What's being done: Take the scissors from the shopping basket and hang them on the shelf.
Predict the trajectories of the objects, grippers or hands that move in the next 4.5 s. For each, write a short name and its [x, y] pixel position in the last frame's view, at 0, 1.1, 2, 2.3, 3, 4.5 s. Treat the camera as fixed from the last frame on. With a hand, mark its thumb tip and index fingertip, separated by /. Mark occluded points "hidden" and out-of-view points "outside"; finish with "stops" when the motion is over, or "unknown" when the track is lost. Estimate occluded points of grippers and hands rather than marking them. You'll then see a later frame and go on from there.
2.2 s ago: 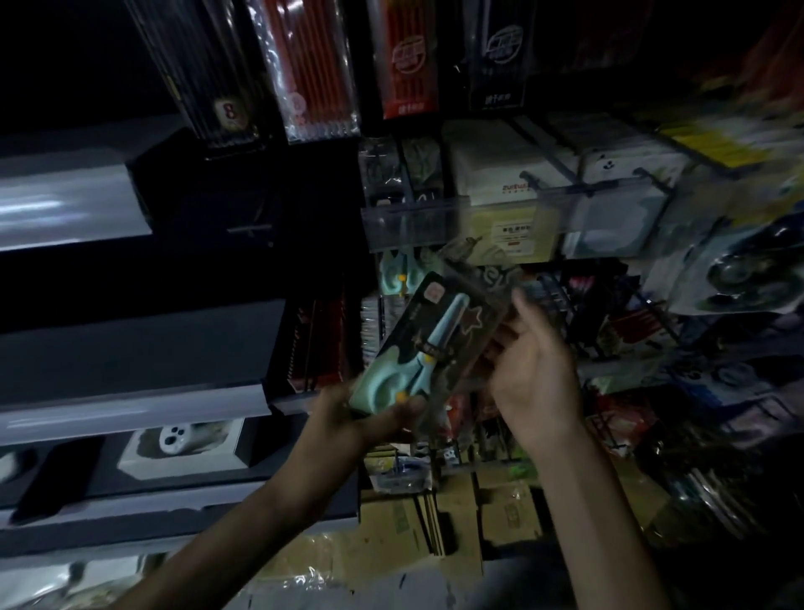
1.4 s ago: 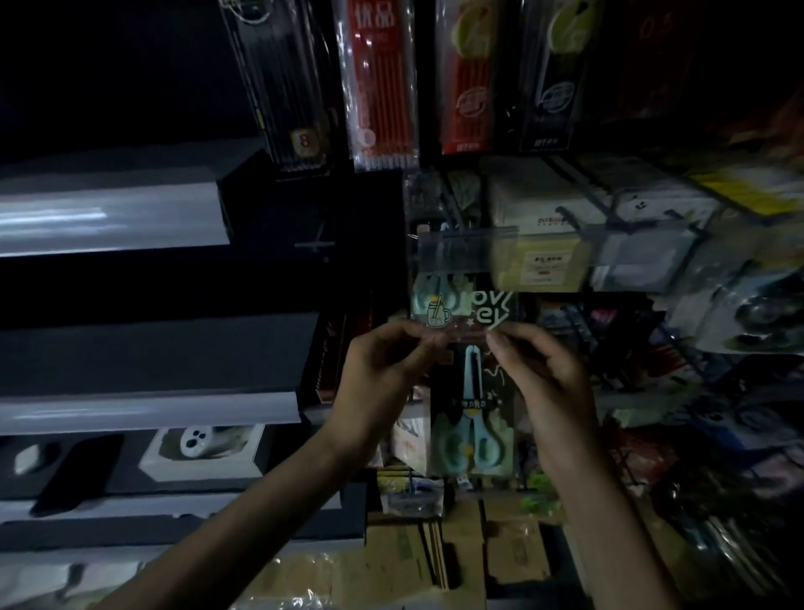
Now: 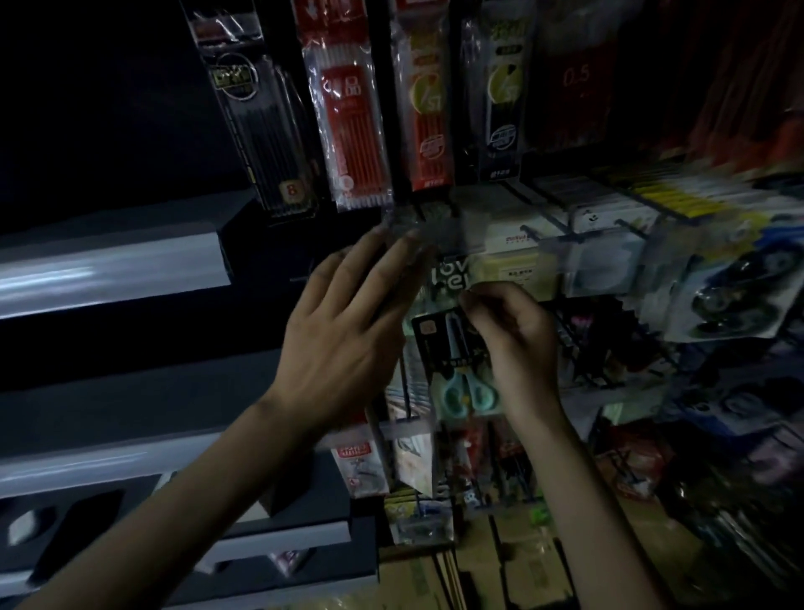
teal scissors pack: [455, 352] [444, 330] [440, 337] [436, 335] [435, 317] [429, 294]
clear plastic price label holder: [427, 234] [445, 232] [428, 236] [442, 272] stops
left hand: [393, 305]/[417, 247] [377, 299]/[404, 240] [390, 315]/[419, 273] [373, 372]/[395, 335] [407, 345]/[405, 345] [412, 333]/[411, 315]
right hand: [468, 294]/[464, 297] [463, 271]/[459, 274] [457, 275]/[455, 282] [459, 283]/[459, 282] [457, 323]/[470, 314] [439, 338]/[458, 306]

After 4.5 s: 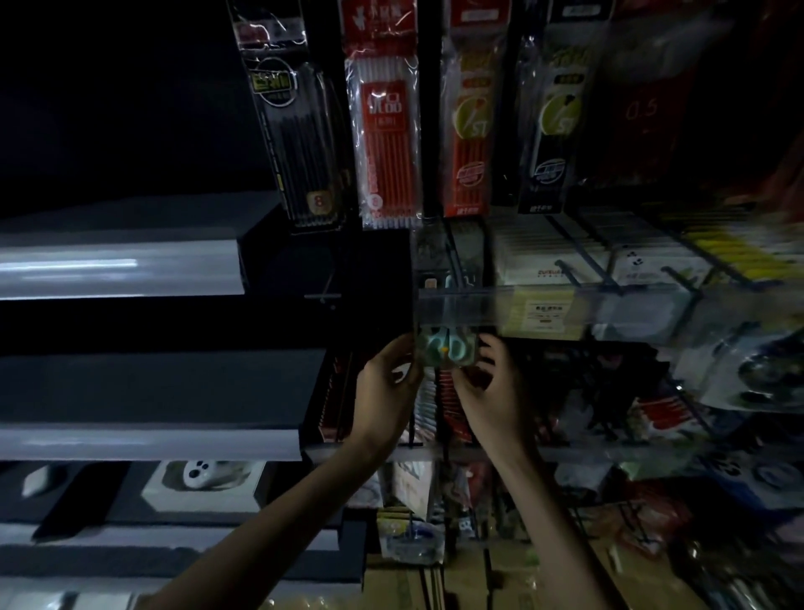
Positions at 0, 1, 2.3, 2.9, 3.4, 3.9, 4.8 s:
teal scissors pack: [448, 319] [449, 298] [386, 354] hidden hidden hidden hidden
left hand: [426, 356]/[427, 337] [428, 346]/[428, 342] [225, 555]/[233, 531] outside unknown
right hand: [453, 364]/[478, 333] [447, 334]/[466, 326] [249, 545]/[259, 505] outside unknown

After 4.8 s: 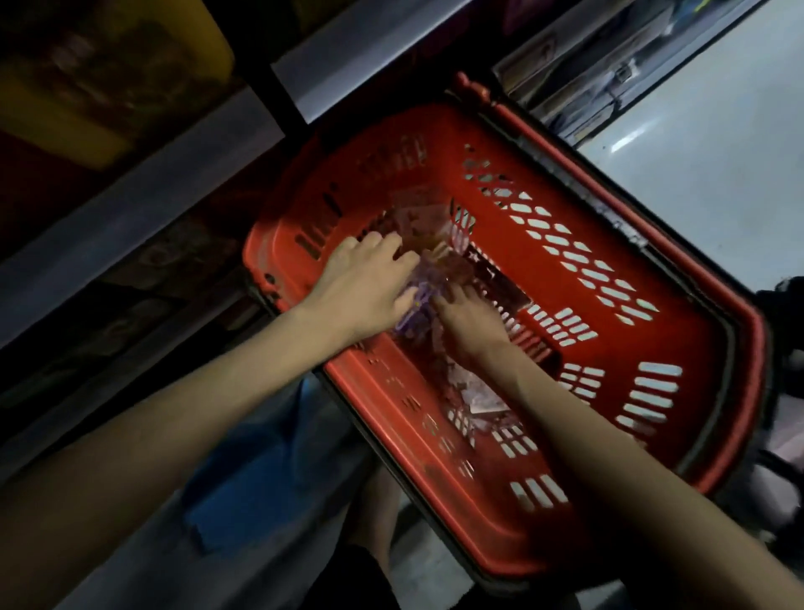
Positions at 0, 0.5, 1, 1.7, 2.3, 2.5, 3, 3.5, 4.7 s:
purple scissors pack: [418, 308] [416, 304] [428, 278] [411, 236] [416, 230] [416, 224] [414, 259] [436, 235] [660, 279]
pink scissors pack: [494, 282] [494, 282] [494, 282] [494, 282] [458, 294] [473, 301] [468, 277] [474, 254] outside
left hand: [414, 293]/[401, 268] [419, 280]/[417, 253] [415, 276]/[422, 254] [390, 243]/[394, 250] [392, 236]/[399, 244] [389, 243]/[401, 242] [422, 265]/[423, 254] [426, 213]/[437, 251] unknown
right hand: [445, 332]/[437, 296] [460, 317]/[437, 293] [458, 253]/[448, 245] [437, 299]/[416, 265] [462, 306]/[475, 306] [469, 302]/[468, 308] [464, 298]/[469, 293] [483, 278]/[488, 281] unknown

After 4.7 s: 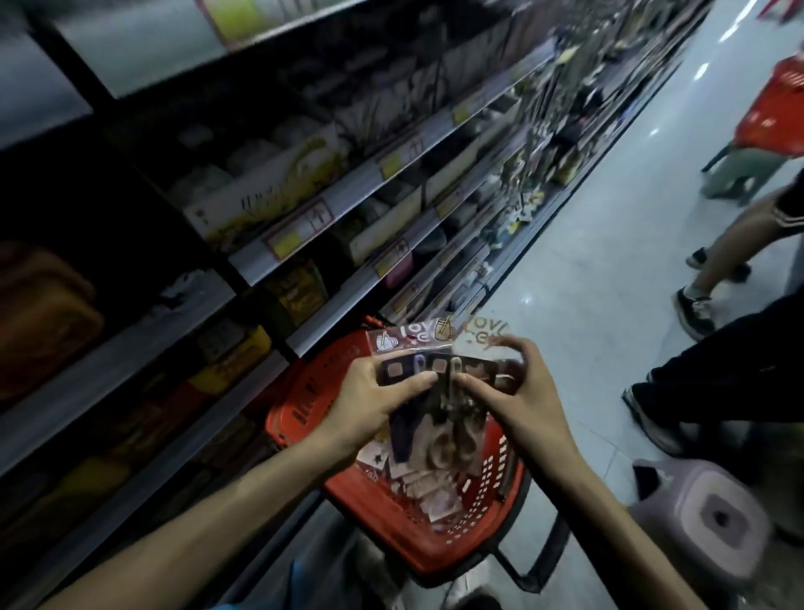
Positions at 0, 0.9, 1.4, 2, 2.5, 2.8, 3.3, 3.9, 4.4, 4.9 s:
purple scissors pack: [407, 390] [802, 595] hidden hidden hidden hidden hidden hidden hidden hidden
pink scissors pack: [461, 400] outside hidden hidden hidden hidden hidden hidden hidden hidden
left hand: [428, 378]/[429, 363] outside unknown
right hand: [457, 375]/[484, 339] outside unknown

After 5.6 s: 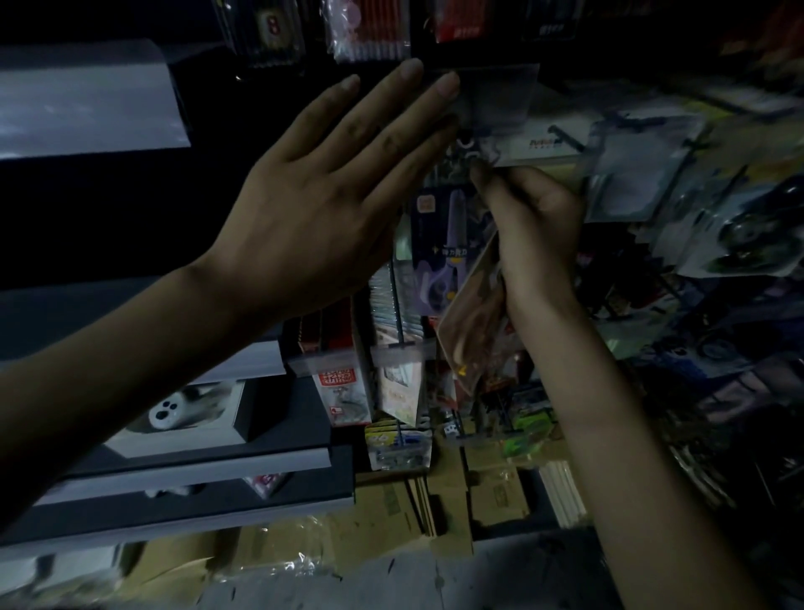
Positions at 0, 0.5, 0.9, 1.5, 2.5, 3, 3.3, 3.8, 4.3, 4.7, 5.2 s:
purple scissors pack: [447, 239] [445, 235] [447, 241] [447, 242] [431, 205] [427, 196] [427, 199] stops
pink scissors pack: [475, 325] [476, 315] [499, 314] [515, 363] [467, 343] [451, 327] [452, 330] [477, 360] [475, 310] [483, 349] [483, 354]
clear plastic price label holder: [480, 99] [474, 112] [465, 161] stops
left hand: [399, 187]/[438, 105] [390, 220]/[430, 147] [409, 286]/[380, 246] [418, 262]/[411, 268] [397, 251]/[397, 240] [401, 251]/[397, 226] [405, 258]/[397, 229] [422, 293]/[418, 268] [440, 335]/[445, 337] [463, 371]/[461, 360] [450, 291]/[452, 296]
right hand: [476, 170]/[473, 199] [468, 171]/[466, 189] [468, 171]/[469, 197] [470, 239]/[475, 251] [446, 217]/[463, 234] [437, 211]/[465, 219] [441, 218]/[462, 226] [495, 232]/[496, 246] [551, 240]/[531, 241] [530, 281]/[517, 284] [512, 290]/[507, 286]

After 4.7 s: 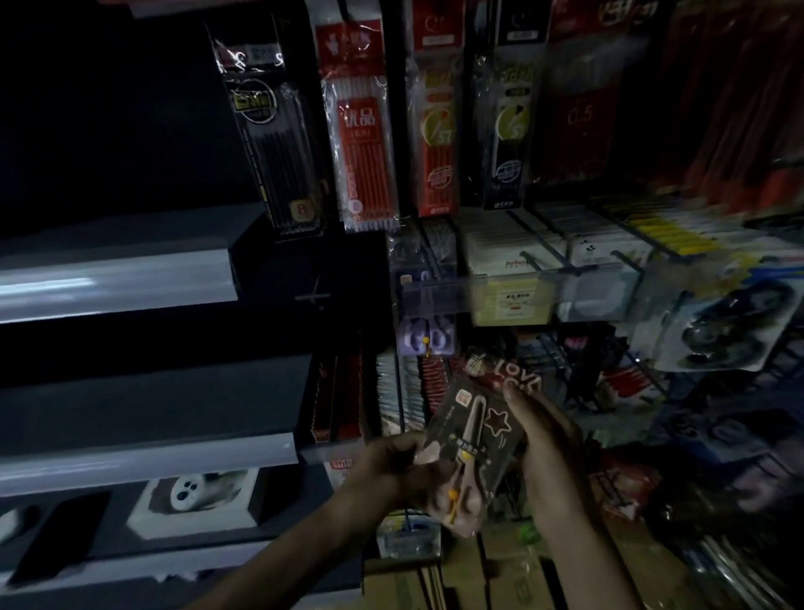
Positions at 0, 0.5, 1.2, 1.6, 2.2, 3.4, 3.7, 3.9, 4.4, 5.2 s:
pink scissors pack: [470, 447] [468, 453] [503, 453] [476, 428] [443, 365] [436, 346] [432, 344] [432, 343] [435, 342] [427, 318]
clear plastic price label holder: [442, 296] [442, 296] [442, 296] [441, 278] [444, 260] [446, 261] [443, 295] stops
left hand: [452, 468]/[452, 455] [439, 394]/[441, 399] [443, 322]/[448, 320] [422, 328]/[426, 286] [394, 315]/[417, 272] [397, 326]/[420, 281] [373, 368]/[390, 333] [398, 361]/[383, 338] [405, 358]/[404, 354] [403, 338]/[399, 334]
right hand: [508, 385]/[499, 385] [491, 394]/[487, 390] [511, 394]/[515, 391] [487, 365]/[484, 361] [454, 308]/[457, 308] [446, 289]/[455, 290] [447, 296]/[456, 301] [450, 293]/[455, 294] [451, 338]/[475, 322] [437, 320]/[456, 323]

